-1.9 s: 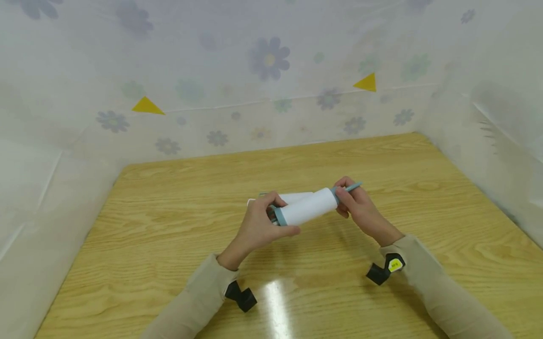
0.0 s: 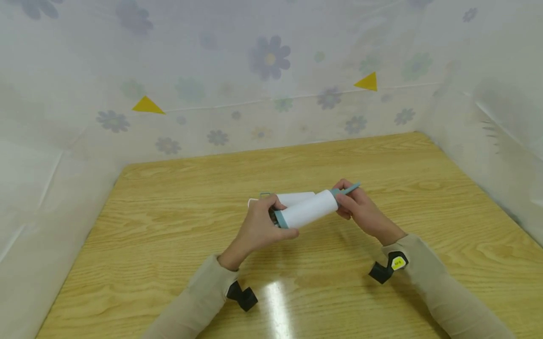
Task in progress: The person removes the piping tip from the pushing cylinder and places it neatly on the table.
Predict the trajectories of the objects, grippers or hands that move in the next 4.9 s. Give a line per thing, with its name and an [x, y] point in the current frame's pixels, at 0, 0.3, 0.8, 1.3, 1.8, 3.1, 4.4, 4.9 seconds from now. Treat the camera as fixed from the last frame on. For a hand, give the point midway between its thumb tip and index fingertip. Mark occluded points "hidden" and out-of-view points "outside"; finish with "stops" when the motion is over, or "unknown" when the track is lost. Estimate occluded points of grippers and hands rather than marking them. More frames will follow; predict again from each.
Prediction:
white piping cylinder with plunger: [307, 210] [306, 210] [306, 208] [305, 208] [305, 207] [306, 208] [310, 221] [305, 228]
left hand: [294, 223] [294, 223] [295, 220] [294, 220] [295, 221] [295, 220] [295, 229] [291, 234]

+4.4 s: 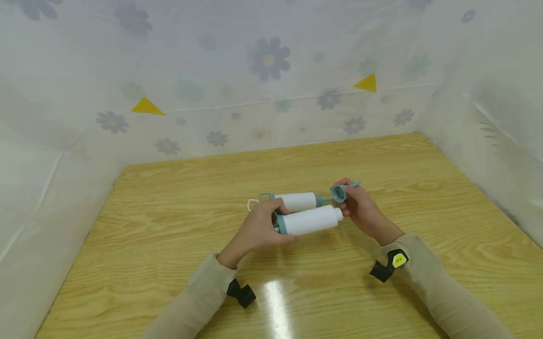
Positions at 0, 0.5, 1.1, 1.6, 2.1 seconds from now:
white piping cylinder with plunger: [309, 221] [304, 229] [292, 239] [292, 244] [292, 244]
teal piping tip: [342, 192] [341, 193] [339, 194] [336, 196] [329, 200]
left hand: [294, 230] [291, 235] [278, 246] [280, 245] [310, 222]
right hand: [342, 189] [341, 189] [339, 190] [335, 192] [330, 197]

